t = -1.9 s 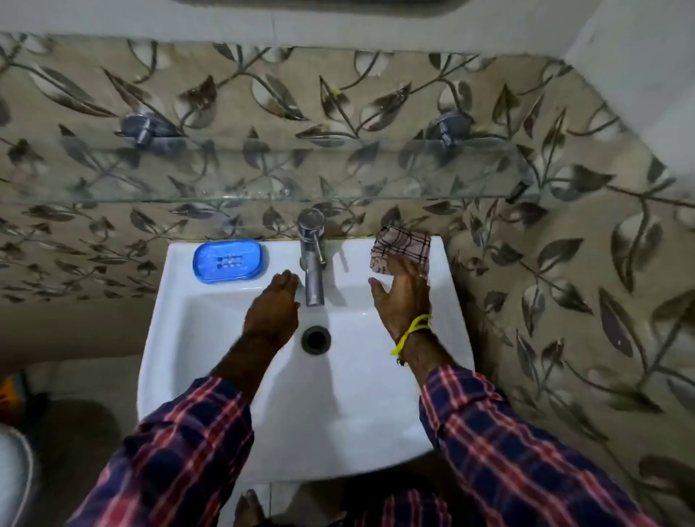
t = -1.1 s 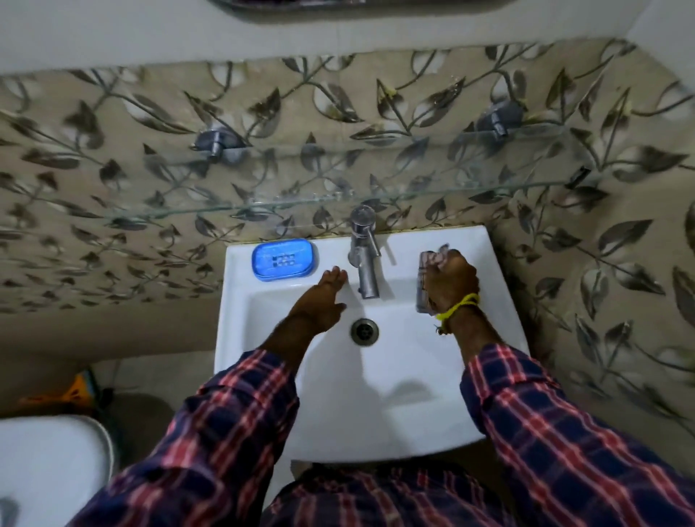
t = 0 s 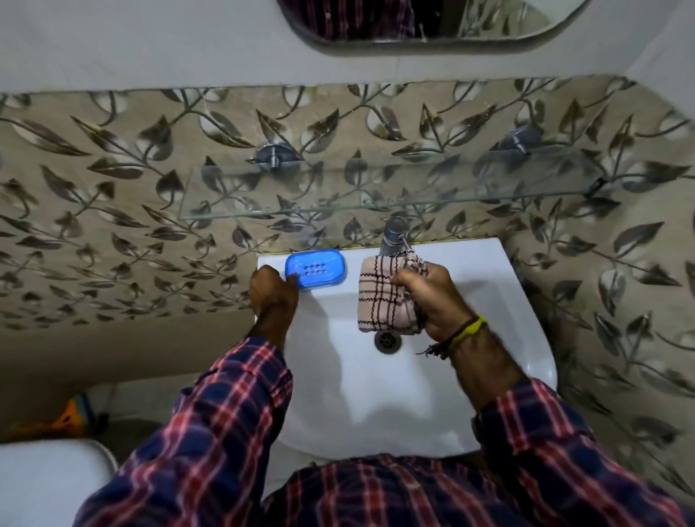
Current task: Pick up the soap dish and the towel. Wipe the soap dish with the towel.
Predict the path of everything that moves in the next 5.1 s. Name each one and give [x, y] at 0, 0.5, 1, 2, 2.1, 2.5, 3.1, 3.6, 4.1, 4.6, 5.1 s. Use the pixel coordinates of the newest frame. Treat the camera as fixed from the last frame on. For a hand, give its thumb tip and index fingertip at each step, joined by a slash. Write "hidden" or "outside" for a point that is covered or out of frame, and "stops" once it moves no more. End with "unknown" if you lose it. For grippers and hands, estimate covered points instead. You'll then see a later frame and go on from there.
blue plastic soap dish: [316, 268] [318, 270] [315, 265] [312, 272] [322, 279] [350, 331] [348, 342] [372, 330] [378, 299] [377, 323] [373, 329]
pink checked towel: [389, 293] [378, 290] [345, 298] [369, 302] [375, 303] [443, 331] [442, 329] [431, 322] [416, 325] [446, 317] [442, 315]
left hand: [292, 274]/[275, 277] [289, 272]/[281, 276] [285, 273]/[276, 277] [280, 264]/[288, 270] [293, 272]/[298, 276] [309, 317]/[317, 309] [278, 316]/[352, 296] [308, 291]/[380, 277] [365, 283]/[412, 291] [339, 273]/[396, 278] [327, 279]/[392, 294]
right hand: [395, 280]/[386, 272] [383, 277]/[374, 269] [346, 287]/[339, 280] [359, 288]/[362, 276] [365, 288]/[367, 277] [421, 322]/[429, 305] [416, 327]/[416, 304] [402, 298]/[411, 285] [401, 292]/[397, 294] [440, 296]/[429, 278] [459, 284]/[431, 290]

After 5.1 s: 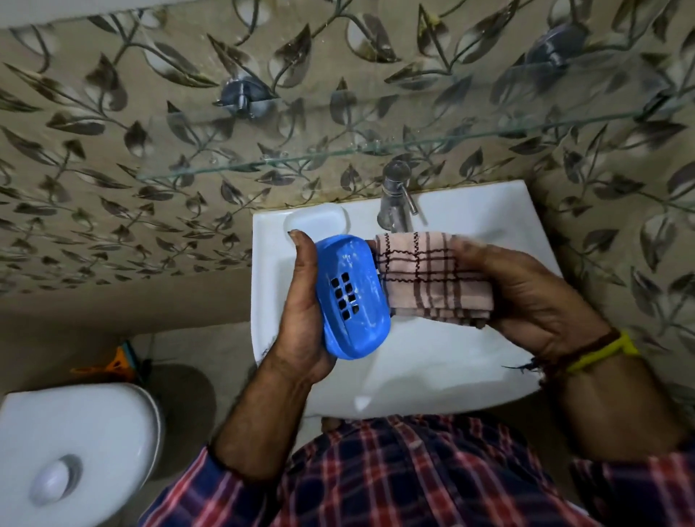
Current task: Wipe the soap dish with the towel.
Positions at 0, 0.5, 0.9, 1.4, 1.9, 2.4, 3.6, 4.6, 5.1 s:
blue plastic soap dish: [351, 296] [361, 294] [374, 300] [368, 291] [370, 277] [370, 283] [365, 278] [368, 286] [362, 293]
pink checked towel: [434, 277] [420, 298] [422, 302] [411, 313] [406, 313] [405, 327] [408, 330] [404, 318] [406, 316]
left hand: [295, 241]/[374, 256] [318, 224]/[405, 252] [362, 237]/[402, 234] [347, 230]/[403, 231] [349, 215]/[410, 235] [353, 219]/[412, 252] [336, 250]/[393, 245] [350, 238]/[399, 265] [334, 222]/[395, 258]
right hand: [453, 242]/[425, 248] [395, 274]/[394, 265] [391, 270]/[382, 268] [375, 289]/[370, 283] [371, 293]/[366, 289] [365, 321]/[368, 316] [373, 311]/[377, 322] [372, 318]/[370, 316] [366, 315]/[379, 311]

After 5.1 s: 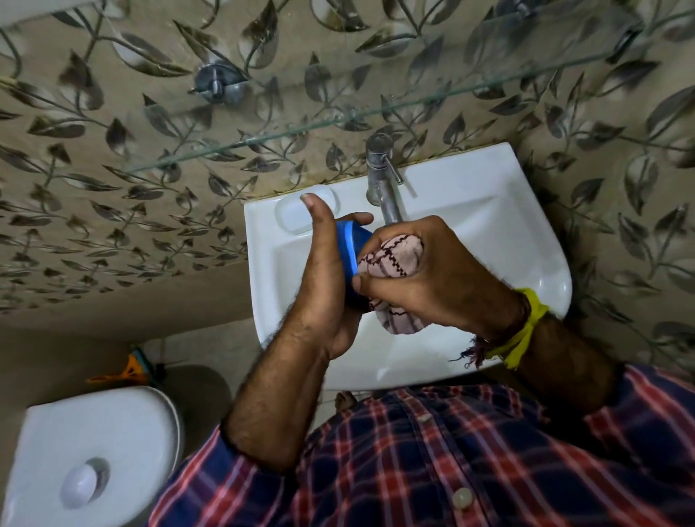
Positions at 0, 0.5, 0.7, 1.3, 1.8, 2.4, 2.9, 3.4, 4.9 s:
blue plastic soap dish: [352, 259] [365, 252] [367, 256] [358, 246] [354, 250] [351, 249] [341, 260] [371, 278] [348, 284]
pink checked towel: [395, 276] [411, 259] [412, 272] [397, 277] [390, 286] [389, 299] [396, 283] [396, 242] [367, 267]
left hand: [315, 190]/[381, 223] [345, 215]/[392, 227] [348, 216]/[399, 239] [332, 194]/[387, 231] [321, 186]/[374, 216] [314, 184]/[370, 205] [291, 204]/[350, 200] [350, 235]/[395, 230] [312, 233]/[366, 221]
right hand: [357, 279]/[369, 274] [372, 236]/[373, 251] [374, 258]/[369, 253] [360, 282]/[361, 270] [368, 307]/[360, 292] [388, 304]/[361, 296] [381, 288]/[366, 278] [378, 238]/[392, 225] [359, 272]/[338, 251]

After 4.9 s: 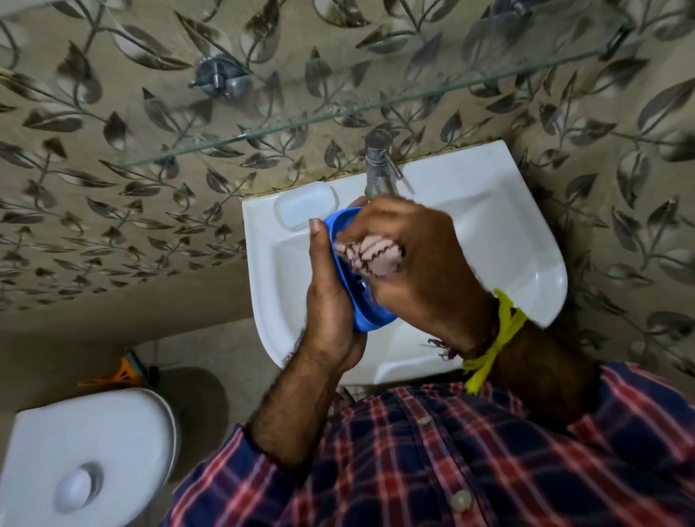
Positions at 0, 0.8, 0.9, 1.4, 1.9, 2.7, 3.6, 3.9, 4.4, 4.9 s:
blue plastic soap dish: [353, 276] [345, 224] [346, 223] [348, 214] [350, 218] [342, 205] [368, 234] [365, 236] [362, 232] [353, 226]
pink checked towel: [372, 258] [378, 258] [382, 260] [391, 261] [386, 267] [383, 242] [393, 194] [391, 201] [387, 190] [388, 217]
left hand: [318, 225]/[369, 213] [302, 184]/[362, 176] [305, 182]/[366, 175] [304, 166]/[357, 159] [308, 166]/[368, 169] [293, 164]/[370, 165] [321, 187]/[386, 180] [324, 187]/[371, 178] [328, 181]/[372, 174] [319, 179]/[364, 166]
right hand: [365, 262]/[344, 241] [364, 264]/[347, 243] [374, 262]/[354, 243] [389, 263]/[362, 253] [383, 261]/[361, 259] [374, 242]/[361, 216] [387, 196]/[379, 177] [378, 190]/[380, 180] [371, 183]/[377, 180] [371, 216]/[376, 214]

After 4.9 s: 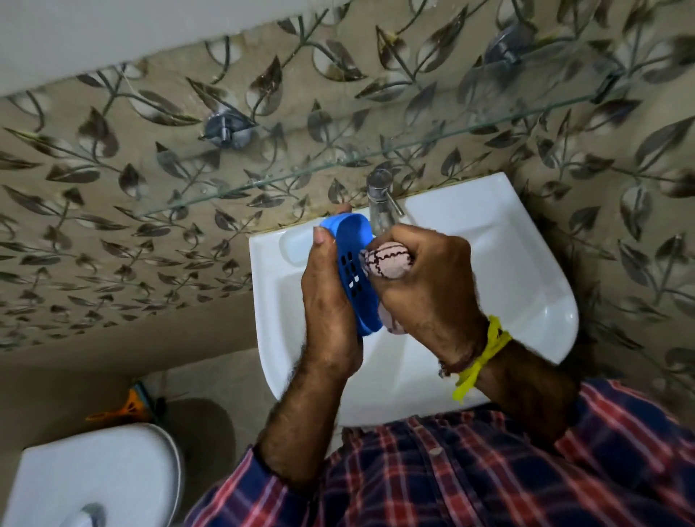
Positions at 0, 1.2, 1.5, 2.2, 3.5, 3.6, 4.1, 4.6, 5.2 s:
blue plastic soap dish: [353, 273] [354, 276] [342, 271] [361, 281] [341, 264] [339, 266] [337, 272] [332, 268] [338, 272]
pink checked towel: [388, 262] [395, 297] [383, 300] [392, 253] [370, 271] [376, 267] [403, 270] [355, 277] [380, 298]
left hand: [319, 230]/[363, 214] [312, 236]/[361, 223] [297, 234]/[353, 220] [325, 240]/[362, 226] [308, 231]/[355, 219] [304, 224]/[347, 211] [294, 234]/[352, 216] [305, 235]/[355, 225] [297, 228]/[355, 226]
right hand: [371, 261]/[375, 259] [375, 306]/[378, 291] [362, 308]/[365, 292] [386, 258]/[393, 255] [361, 269]/[362, 267] [355, 269]/[363, 263] [359, 257]/[371, 245] [349, 278]/[350, 269] [381, 300]/[361, 295]

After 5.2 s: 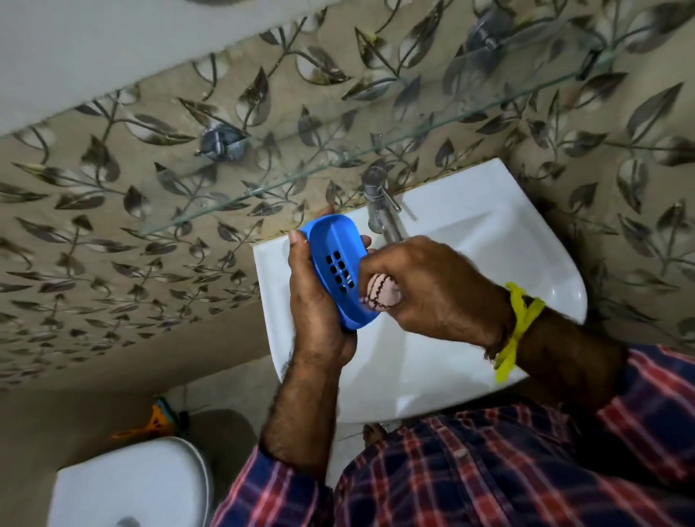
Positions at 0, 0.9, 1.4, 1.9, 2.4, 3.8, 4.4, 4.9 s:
blue plastic soap dish: [339, 271] [362, 293] [350, 289] [352, 299] [357, 289] [334, 276] [326, 267] [354, 267]
pink checked towel: [381, 292] [403, 237] [377, 262] [377, 284] [380, 255] [376, 285] [386, 294] [399, 241]
left hand: [294, 232]/[351, 224] [344, 241]/[350, 244] [315, 239]/[327, 245] [321, 247]/[339, 253] [322, 234]/[340, 242] [293, 236]/[318, 249] [286, 243]/[328, 244] [305, 229]/[329, 231]
right hand: [383, 294]/[363, 291] [369, 226]/[375, 212] [365, 266]/[349, 237] [371, 287]/[342, 258] [370, 257]/[347, 233] [382, 279]/[344, 254] [380, 285]/[353, 258] [367, 242]/[362, 212]

